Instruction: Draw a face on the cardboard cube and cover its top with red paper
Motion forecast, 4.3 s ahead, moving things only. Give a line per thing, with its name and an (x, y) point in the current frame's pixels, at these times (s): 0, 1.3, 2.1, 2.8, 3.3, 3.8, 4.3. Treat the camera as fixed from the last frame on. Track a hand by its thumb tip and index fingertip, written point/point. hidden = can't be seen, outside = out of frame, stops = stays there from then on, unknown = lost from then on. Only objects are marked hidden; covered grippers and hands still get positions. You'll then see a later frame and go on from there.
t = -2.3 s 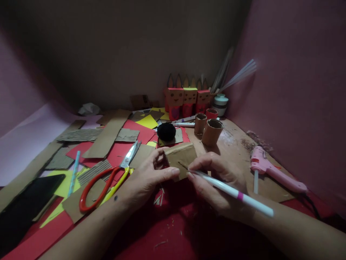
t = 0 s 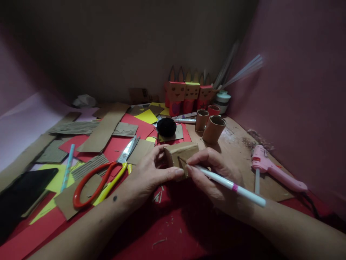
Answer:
white marker with magenta band: (223, 181) (224, 181) (229, 185) (229, 185) (224, 183) (227, 186) (230, 183)
right hand: (188, 168)/(189, 168) (188, 168)/(190, 170) (193, 168)/(195, 174) (190, 170)/(193, 173) (188, 169)/(191, 172) (190, 172)/(192, 176) (191, 169)/(195, 173)

